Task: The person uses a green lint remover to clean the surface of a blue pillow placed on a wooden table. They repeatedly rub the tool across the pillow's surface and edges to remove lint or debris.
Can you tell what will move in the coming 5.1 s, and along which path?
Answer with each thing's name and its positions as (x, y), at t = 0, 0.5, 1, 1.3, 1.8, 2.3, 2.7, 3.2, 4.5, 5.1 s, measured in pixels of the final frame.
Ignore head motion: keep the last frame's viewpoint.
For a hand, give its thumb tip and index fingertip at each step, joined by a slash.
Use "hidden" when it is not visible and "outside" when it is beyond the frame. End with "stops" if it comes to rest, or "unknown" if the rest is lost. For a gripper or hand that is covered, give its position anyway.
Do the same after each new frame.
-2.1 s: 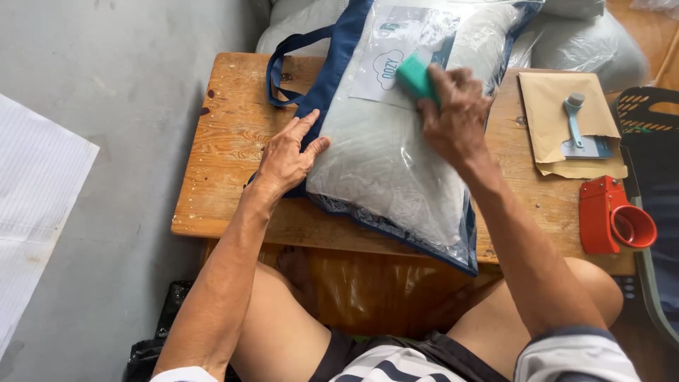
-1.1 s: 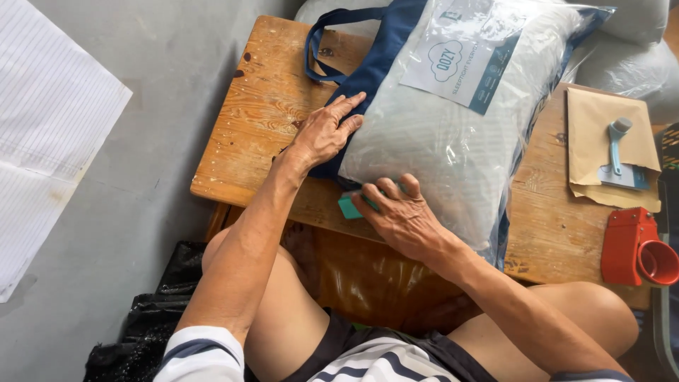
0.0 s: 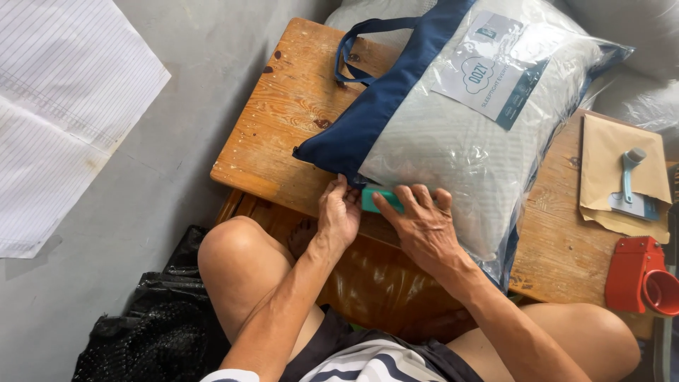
green lint brush: (384, 201) (381, 184) (399, 185) (418, 204) (442, 227) (442, 233) (487, 305) (505, 314) (394, 174) (329, 216)
pillow in blue carry bag: (467, 122) (464, 119) (468, 117) (463, 115) (459, 115) (452, 116) (457, 116) (455, 115) (468, 123) (463, 125)
left hand: (345, 177)/(346, 183) (361, 185)/(360, 193) (384, 194)/(394, 193) (355, 187)/(363, 197) (376, 181)/(377, 179) (396, 203)/(398, 207) (436, 214)/(440, 225) (368, 160)/(373, 166) (335, 194)/(343, 192) (331, 215)/(344, 217)
right hand: (404, 219)/(379, 198) (399, 196)/(375, 181) (414, 198)/(395, 173) (431, 210)/(413, 197) (452, 234)/(434, 226) (454, 236)/(440, 233) (515, 317)/(475, 290) (515, 334)/(498, 298) (390, 193)/(399, 157) (334, 231)/(335, 200)

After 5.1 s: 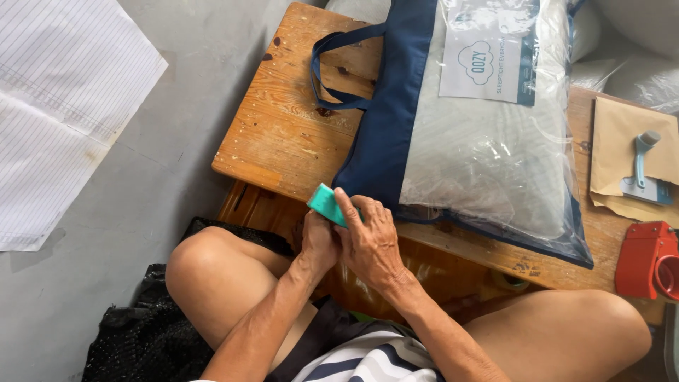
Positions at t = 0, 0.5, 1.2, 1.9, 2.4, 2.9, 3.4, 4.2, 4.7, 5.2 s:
green lint brush: (332, 208) (422, 200) (367, 208) (347, 226) (329, 230) (354, 178) (308, 216) (405, 213) (567, 191) (613, 204)
pillow in blue carry bag: (469, 111) (465, 110) (467, 111) (467, 109) (462, 113) (453, 111) (462, 111) (469, 109) (470, 105) (487, 94)
left hand: (334, 207)/(348, 209) (330, 187)/(343, 184) (330, 190)/(341, 189) (327, 197)/(336, 205) (279, 193)/(329, 195) (291, 181)/(335, 190) (284, 201)/(324, 192) (323, 176)/(337, 174) (365, 156)/(337, 158) (418, 223)/(362, 136)
right hand: (337, 223)/(337, 191) (407, 207)/(447, 183) (367, 219)/(379, 197) (349, 240)/(353, 210) (332, 246)/(330, 212) (361, 200)/(358, 158) (311, 233)/(312, 206) (400, 235)/(421, 185) (561, 191)/(572, 188) (621, 214)/(614, 178)

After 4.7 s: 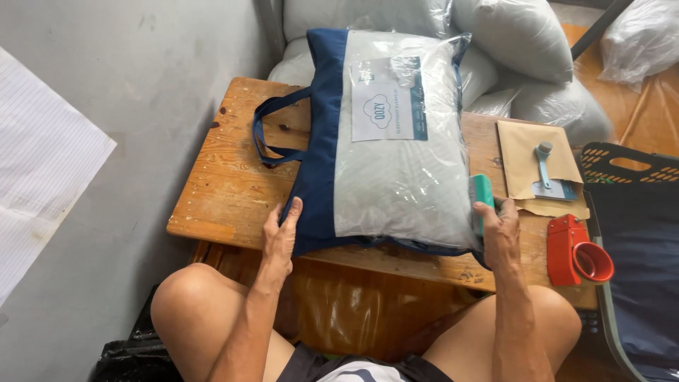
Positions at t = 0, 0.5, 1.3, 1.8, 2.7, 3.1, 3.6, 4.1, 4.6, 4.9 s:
green lint brush: (483, 202) (497, 204) (336, 185) (422, 223) (450, 224) (452, 221) (422, 219) (423, 231) (425, 232) (437, 224)
pillow in blue carry bag: (384, 143) (378, 133) (258, 156) (328, 165) (363, 160) (362, 158) (370, 143) stops
left hand: (300, 197)/(282, 203) (354, 248)/(292, 180) (312, 234)/(315, 266) (380, 261)/(379, 281) (314, 221)/(343, 224) (318, 216)/(347, 224) (334, 203)/(343, 222) (354, 157)/(329, 118) (435, 135)/(417, 89) (405, 166)/(389, 116)
right hand: (477, 202)/(488, 198) (502, 211)/(495, 184) (321, 202)/(341, 173) (396, 230)/(417, 228) (424, 233)/(427, 229) (428, 228)/(432, 239) (399, 229)/(417, 223) (400, 238)/(420, 228) (406, 236)/(421, 227) (422, 234)/(448, 224)

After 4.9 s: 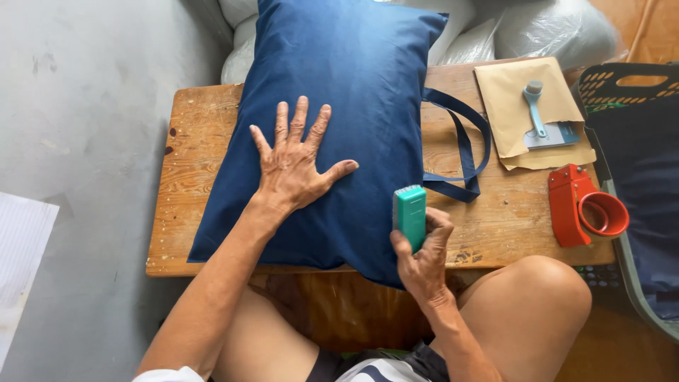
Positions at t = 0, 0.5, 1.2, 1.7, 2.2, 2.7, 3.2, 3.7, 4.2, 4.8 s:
green lint brush: (410, 218) (398, 64) (378, 280) (371, 107) (362, 282) (351, 83) (410, 167) (265, 246) (375, 134) (300, 127)
pillow in blue carry bag: (329, 138) (329, 138) (329, 138) (329, 138) (329, 138) (329, 138) (319, 143) (303, 143) (296, 148) (289, 146)
left hand: (355, 165)/(327, 109) (342, 163)/(316, 109) (335, 151)/(320, 108) (325, 147)/(318, 112) (324, 145)/(315, 111) (293, 143)/(273, 97) (339, 205)/(304, 149) (219, 163)/(203, 134) (231, 163)/(209, 134) (313, 184)/(247, 139)
right hand: (395, 233)/(422, 215) (400, 83)/(404, 43) (397, 277)/(367, 254) (380, 128)/(367, 91) (381, 285)/(346, 271) (358, 106)/(354, 68) (406, 176)/(417, 153) (272, 264)/(271, 223) (370, 152)/(363, 120) (311, 145)/(287, 115)

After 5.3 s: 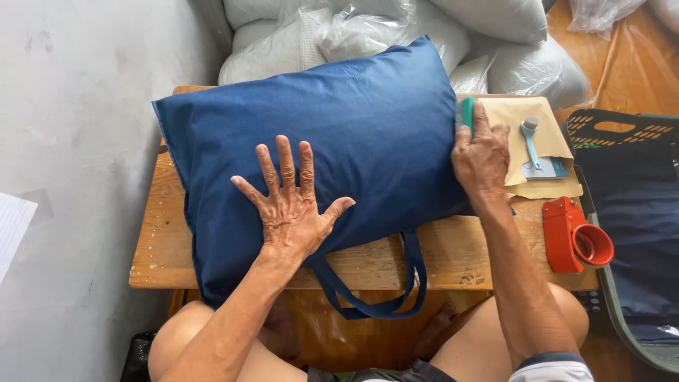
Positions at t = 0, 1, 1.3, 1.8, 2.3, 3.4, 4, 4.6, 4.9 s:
green lint brush: (465, 119) (315, 103) (373, 76) (258, 100) (415, 50) (430, 81) (414, 122) (386, 171) (491, 151)
left hand: (352, 204)/(302, 144) (355, 211)/(313, 160) (353, 216)/(311, 160) (355, 216)/(312, 165) (357, 219)/(313, 165) (356, 214)/(311, 159) (354, 212)/(311, 159) (353, 209)/(312, 156) (351, 202)/(314, 153)
right hand: (462, 131)/(476, 101) (316, 128)/(300, 88) (369, 96)/(362, 67) (264, 125)/(239, 89) (411, 62)/(410, 46) (423, 93)/(424, 63) (410, 140)/(409, 106) (384, 191)/(376, 164) (479, 166)/(505, 134)

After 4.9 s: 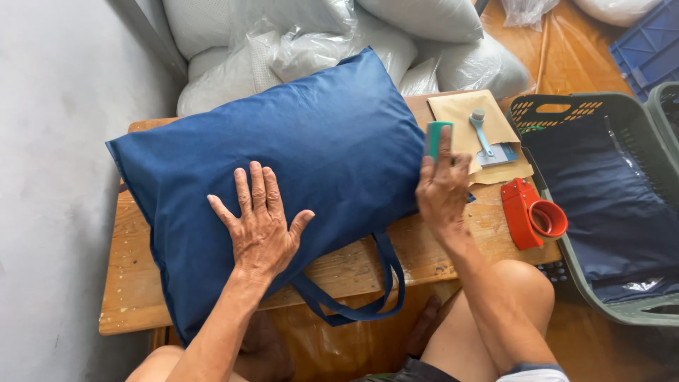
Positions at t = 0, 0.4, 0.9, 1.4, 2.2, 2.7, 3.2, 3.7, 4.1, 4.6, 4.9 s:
green lint brush: (437, 145) (375, 186) (310, 190) (427, 139) (430, 160) (436, 171) (328, 208) (420, 144) (410, 117) (374, 101) (338, 94)
left hand: (313, 212)/(270, 170) (291, 193)/(265, 160) (316, 223)/(254, 158) (319, 226)/(259, 159) (290, 195)/(253, 155) (290, 196)/(255, 157) (287, 202)/(251, 163) (294, 198)/(257, 163) (312, 202)/(260, 156) stops
right hand: (430, 161)/(446, 128) (370, 204)/(363, 184) (309, 212)/(297, 186) (426, 144)/(432, 126) (420, 174)/(442, 146) (427, 183)/(447, 149) (333, 224)/(314, 204) (416, 156)/(419, 129) (411, 126)/(415, 107) (377, 117)/(373, 90) (342, 115)/(334, 80)

